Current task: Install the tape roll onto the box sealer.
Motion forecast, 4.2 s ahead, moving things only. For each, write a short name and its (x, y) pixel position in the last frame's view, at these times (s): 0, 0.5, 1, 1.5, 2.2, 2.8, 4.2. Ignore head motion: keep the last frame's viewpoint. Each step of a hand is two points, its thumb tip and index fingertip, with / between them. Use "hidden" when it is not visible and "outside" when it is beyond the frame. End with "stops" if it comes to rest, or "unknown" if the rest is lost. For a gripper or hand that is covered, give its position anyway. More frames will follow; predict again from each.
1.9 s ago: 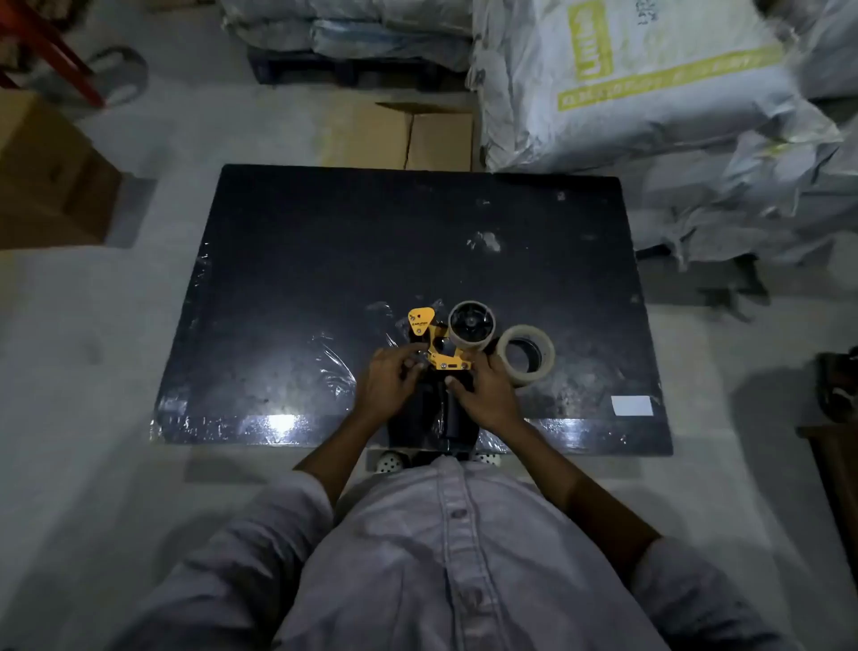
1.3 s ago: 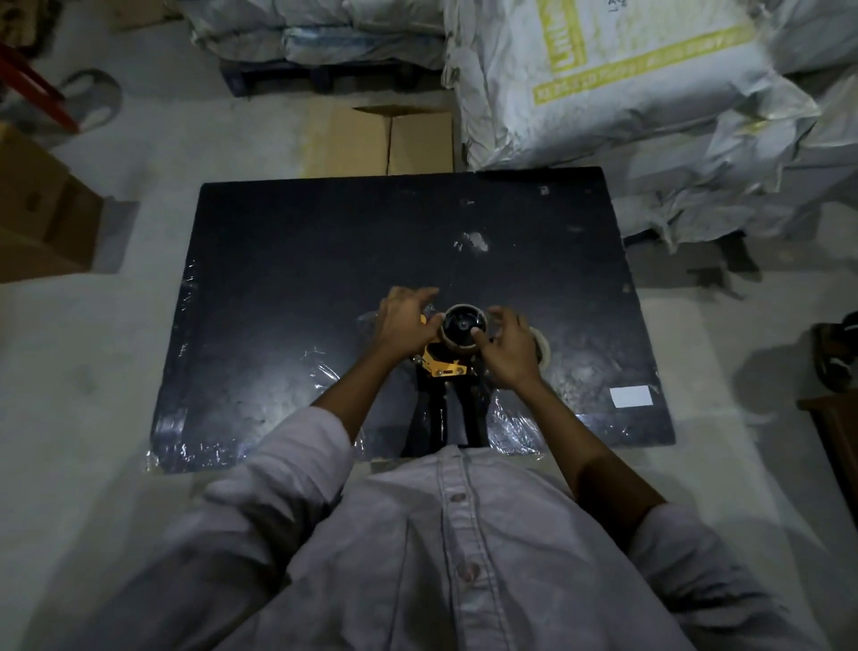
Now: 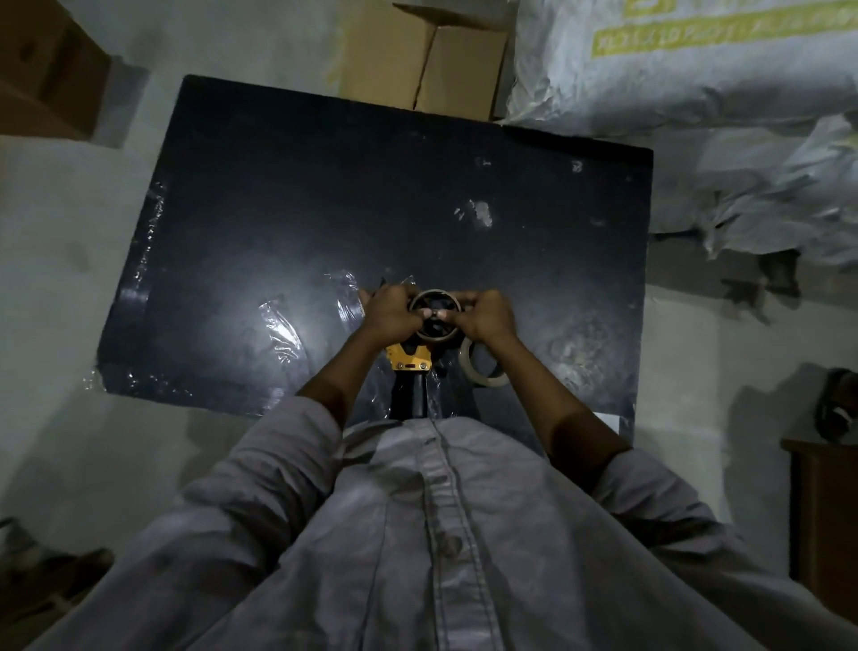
left hand: (430, 310)/(424, 302) (430, 314)/(423, 300) (426, 304)/(420, 290) (408, 311)/(404, 272) (394, 331)/(381, 282) (402, 327)/(387, 282) (431, 297)/(424, 293)
right hand: (435, 310)/(448, 296) (439, 313)/(451, 306) (437, 305)/(451, 311) (425, 306)/(438, 273) (424, 340)/(413, 287) (413, 331)/(437, 277) (446, 303)/(463, 312)

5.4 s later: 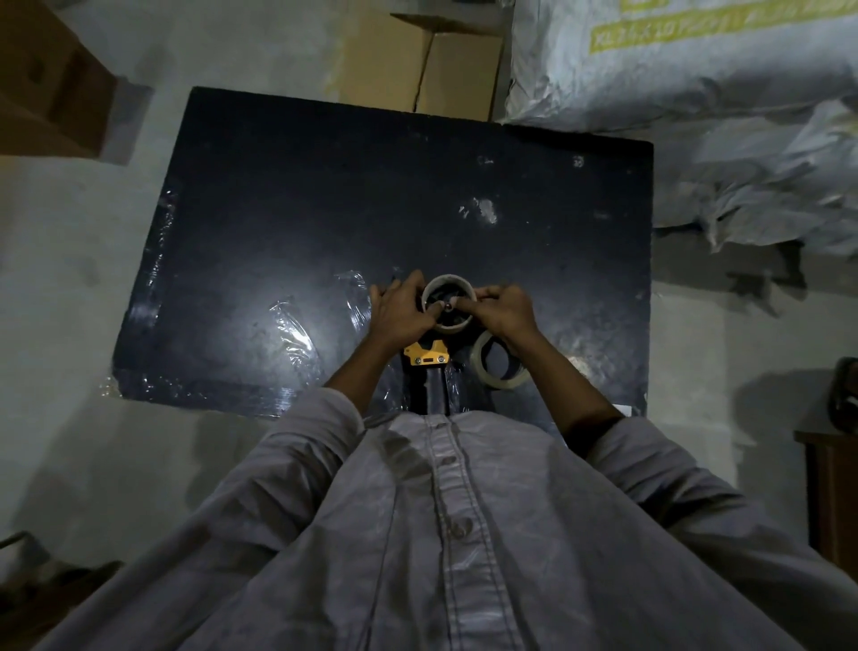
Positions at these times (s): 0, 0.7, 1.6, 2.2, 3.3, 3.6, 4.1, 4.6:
empty tape core: (449, 302) (446, 306) (510, 288) (516, 293) stops
roll of clear packing tape: (500, 360) (500, 360) (500, 360) (496, 355) (443, 301) stops
left hand: (443, 297)/(427, 291) (457, 337)/(423, 278) (441, 323)/(423, 285) (425, 337)/(424, 328) (421, 290)/(417, 281) (420, 292)/(415, 283) (415, 296)/(412, 286) (418, 289)/(413, 284)
right hand: (450, 298)/(466, 296) (444, 339)/(449, 279) (486, 311)/(518, 260) (506, 394)/(481, 321) (451, 326)/(427, 259) (457, 340)/(453, 256) (453, 350)/(453, 268) (447, 345)/(454, 262)

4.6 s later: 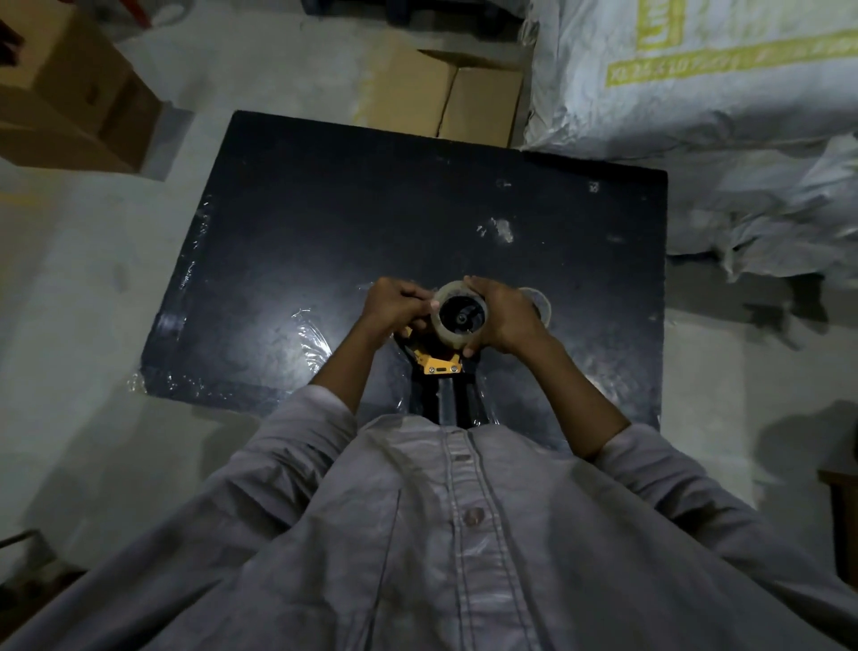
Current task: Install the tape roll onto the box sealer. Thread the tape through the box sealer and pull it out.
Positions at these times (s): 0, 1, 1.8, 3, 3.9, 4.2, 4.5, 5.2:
left hand: (434, 302)/(430, 296) (433, 314)/(428, 306) (442, 310)/(446, 288) (425, 308)/(430, 292) (401, 349)/(406, 353) (397, 357)/(406, 358) (413, 356)/(408, 351) (442, 333)/(427, 325)
right hand: (461, 356)/(470, 277) (461, 348)/(469, 272) (466, 342)/(466, 270) (461, 347)/(474, 278) (431, 395)/(454, 355) (431, 394)/(454, 354) (434, 392)/(461, 353) (450, 358)/(465, 338)

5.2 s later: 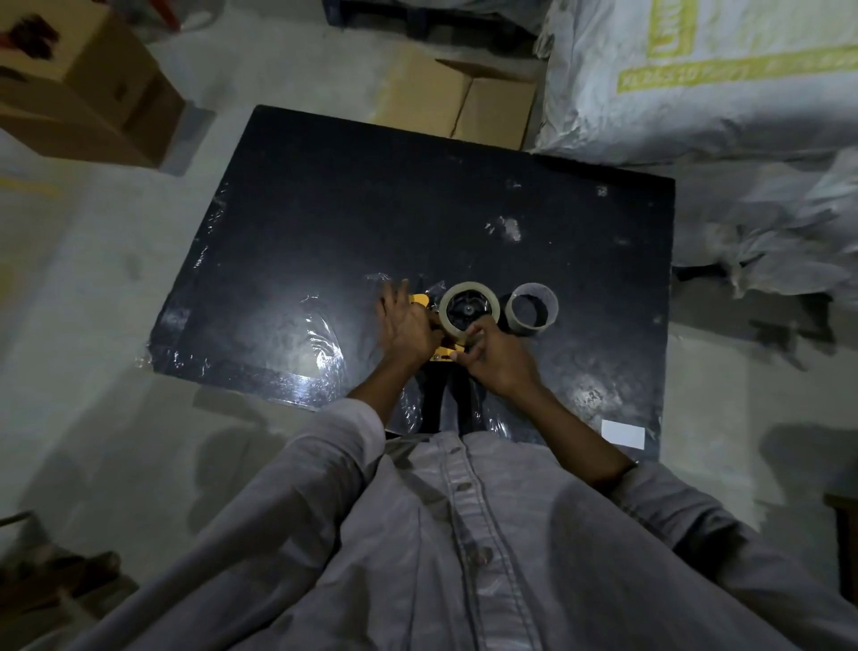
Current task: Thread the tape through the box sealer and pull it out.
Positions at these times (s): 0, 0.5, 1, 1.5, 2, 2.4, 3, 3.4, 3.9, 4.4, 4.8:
yellow and black tape dispenser: (446, 353) (451, 353) (456, 352) (442, 356) (436, 358) stops
roll of clear packing tape: (469, 310) (470, 310) (468, 310) (461, 312) (446, 309) (442, 310) (440, 313) (439, 313) (419, 312) stops
left hand: (447, 326)/(432, 318) (440, 324)/(435, 325) (444, 332)/(436, 332) (432, 329)/(422, 328) (419, 332)/(417, 328) (414, 345)/(413, 342) (402, 361)/(401, 354) (379, 375)/(376, 374) (374, 383)/(374, 385) (373, 388)/(374, 391) (374, 392)/(375, 395)
right hand: (454, 350)/(470, 331) (461, 344)/(476, 319) (442, 378)/(458, 333) (432, 384)/(457, 351) (442, 387)/(455, 352) (441, 387)/(456, 347) (440, 390)/(455, 351) (439, 389)/(454, 348) (460, 379)/(453, 336) (423, 382)/(443, 332) (416, 376)/(455, 333)

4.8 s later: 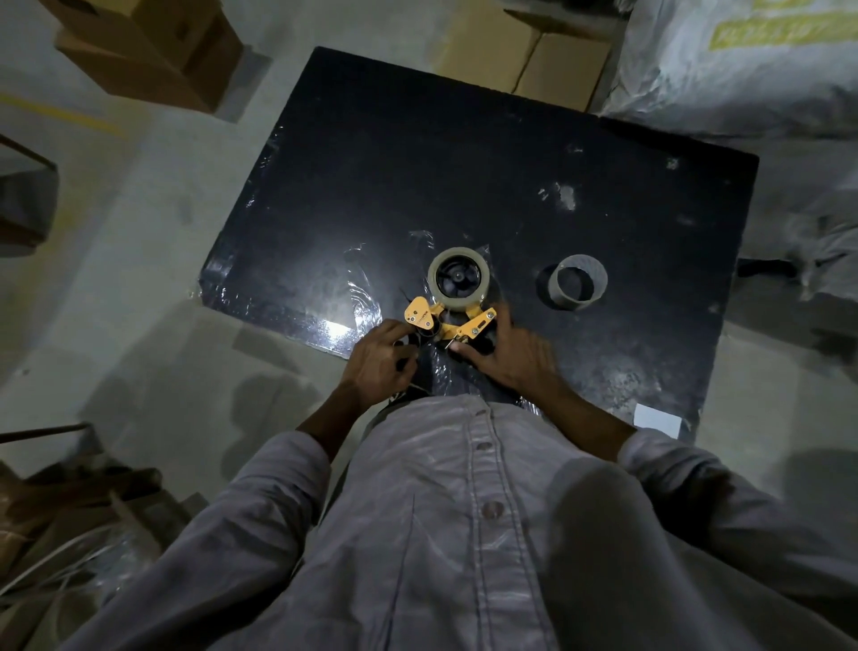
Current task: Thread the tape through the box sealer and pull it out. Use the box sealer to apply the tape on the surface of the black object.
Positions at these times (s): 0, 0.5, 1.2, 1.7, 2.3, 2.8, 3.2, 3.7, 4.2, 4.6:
yellow and black tape dispenser: (469, 326) (468, 326) (467, 326) (466, 327) (467, 339) (464, 333) (431, 322) (427, 336) (420, 366) (410, 350)
roll of clear packing tape: (459, 278) (458, 277) (457, 278) (457, 278) (463, 291) (465, 275) (438, 264) (441, 279) (454, 316) (432, 305)
left hand: (408, 348)/(409, 352) (404, 345)/(409, 344) (418, 331)/(440, 362) (415, 345)/(423, 348) (411, 350)/(414, 352) (403, 337)/(404, 338) (374, 318)/(373, 316) (340, 298)/(337, 292) (372, 281)/(360, 289) (396, 265)/(382, 268)
right hand: (452, 336)/(496, 299) (450, 334)/(492, 315) (487, 292)/(494, 342) (483, 293)/(475, 350) (482, 320)/(471, 369) (486, 309)/(471, 365) (455, 300)/(438, 355) (449, 317)/(421, 366) (449, 355)/(419, 391) (431, 345)/(421, 381)

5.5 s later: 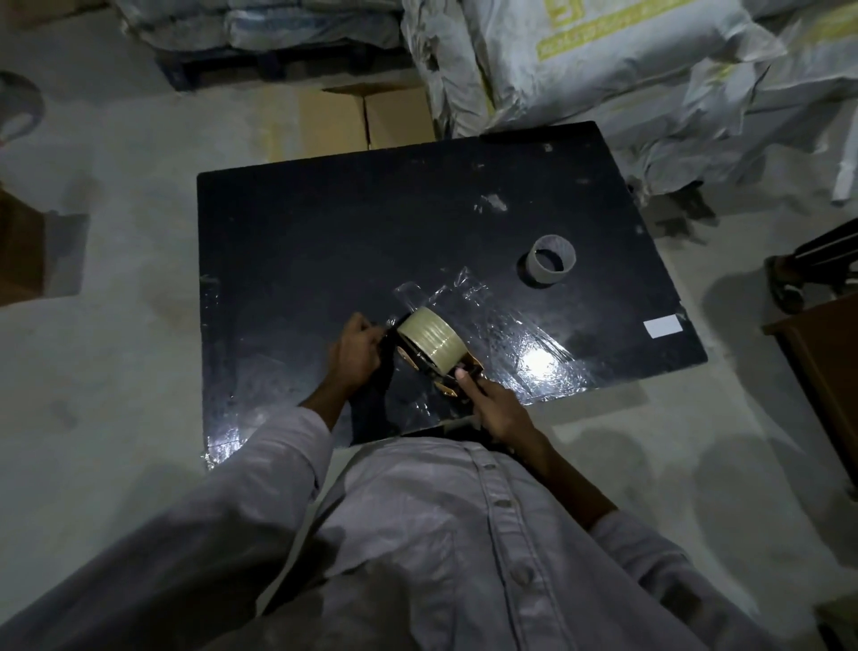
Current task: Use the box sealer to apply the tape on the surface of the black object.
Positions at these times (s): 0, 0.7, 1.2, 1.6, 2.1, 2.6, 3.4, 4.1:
yellow and black tape dispenser: (449, 378) (451, 380) (452, 382) (477, 403) (519, 441) (517, 437) (549, 456) (569, 471)
roll of clear packing tape: (432, 341) (428, 341) (431, 342) (459, 366) (511, 408) (506, 400) (532, 417) (550, 432)
left hand: (370, 350)/(382, 336) (385, 371)/(383, 331) (388, 366)/(384, 326) (404, 395)/(413, 355) (426, 390)/(421, 348) (454, 462)/(453, 392) (445, 461)/(463, 391) (447, 455)/(468, 393)
right hand: (458, 365)/(453, 383) (458, 367)/(460, 401) (461, 369)/(465, 402) (487, 392)/(494, 422) (534, 431)/(540, 462) (531, 426)/(536, 460) (566, 450)/(570, 480) (584, 465)/(583, 495)

